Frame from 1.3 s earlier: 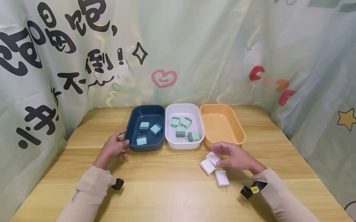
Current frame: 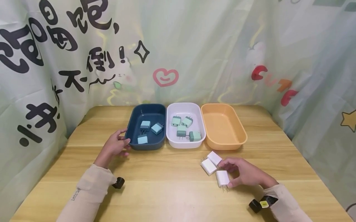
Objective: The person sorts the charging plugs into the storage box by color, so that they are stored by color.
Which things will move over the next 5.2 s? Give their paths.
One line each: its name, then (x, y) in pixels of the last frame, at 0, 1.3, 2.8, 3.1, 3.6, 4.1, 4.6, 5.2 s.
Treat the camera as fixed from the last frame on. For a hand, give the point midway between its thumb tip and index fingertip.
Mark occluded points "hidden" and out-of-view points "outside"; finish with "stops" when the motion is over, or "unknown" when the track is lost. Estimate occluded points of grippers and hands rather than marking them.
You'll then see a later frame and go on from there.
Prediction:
white charging plug: (222, 178) (224, 165) (221, 142) (220, 137) (218, 132) (217, 128) (215, 124) (213, 120)
right hand: (226, 178) (226, 169) (225, 143) (224, 139) (222, 135) (221, 130) (218, 126) (218, 121)

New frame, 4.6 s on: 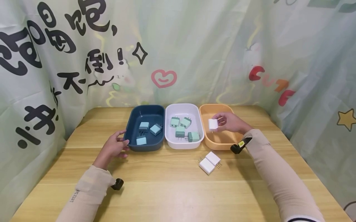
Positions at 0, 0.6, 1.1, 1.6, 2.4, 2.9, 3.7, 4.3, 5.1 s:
right hand: (217, 126) (216, 122) (215, 121) (216, 121) (222, 129) (223, 137) (221, 160) (216, 162) (219, 162)

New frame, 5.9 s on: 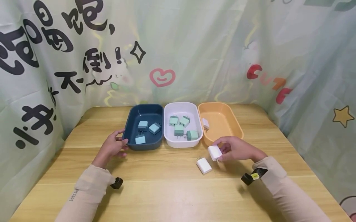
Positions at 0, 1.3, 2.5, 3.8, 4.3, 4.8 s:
white charging plug: (215, 152) (215, 135) (215, 122) (215, 119) (216, 120) (212, 123)
right hand: (219, 154) (219, 137) (218, 125) (218, 119) (220, 121) (221, 120)

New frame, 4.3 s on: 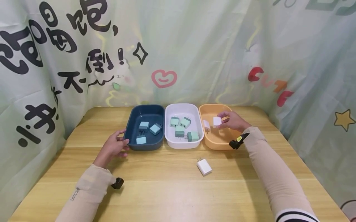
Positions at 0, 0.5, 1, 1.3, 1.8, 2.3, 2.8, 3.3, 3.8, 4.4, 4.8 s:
white charging plug: (204, 167) (204, 167) (204, 167) (204, 167) (204, 167) (204, 167) (204, 167) (204, 167) (205, 163) (207, 151) (211, 142)
right hand: (221, 122) (222, 122) (222, 128) (220, 133) (216, 141) (215, 150) (211, 163) (208, 169) (209, 165) (212, 154) (216, 144)

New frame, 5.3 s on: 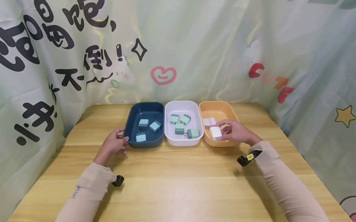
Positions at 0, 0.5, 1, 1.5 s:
white charging plug: (215, 133) (218, 129) (219, 125) (220, 121)
right hand: (220, 134) (223, 130) (224, 126) (225, 122)

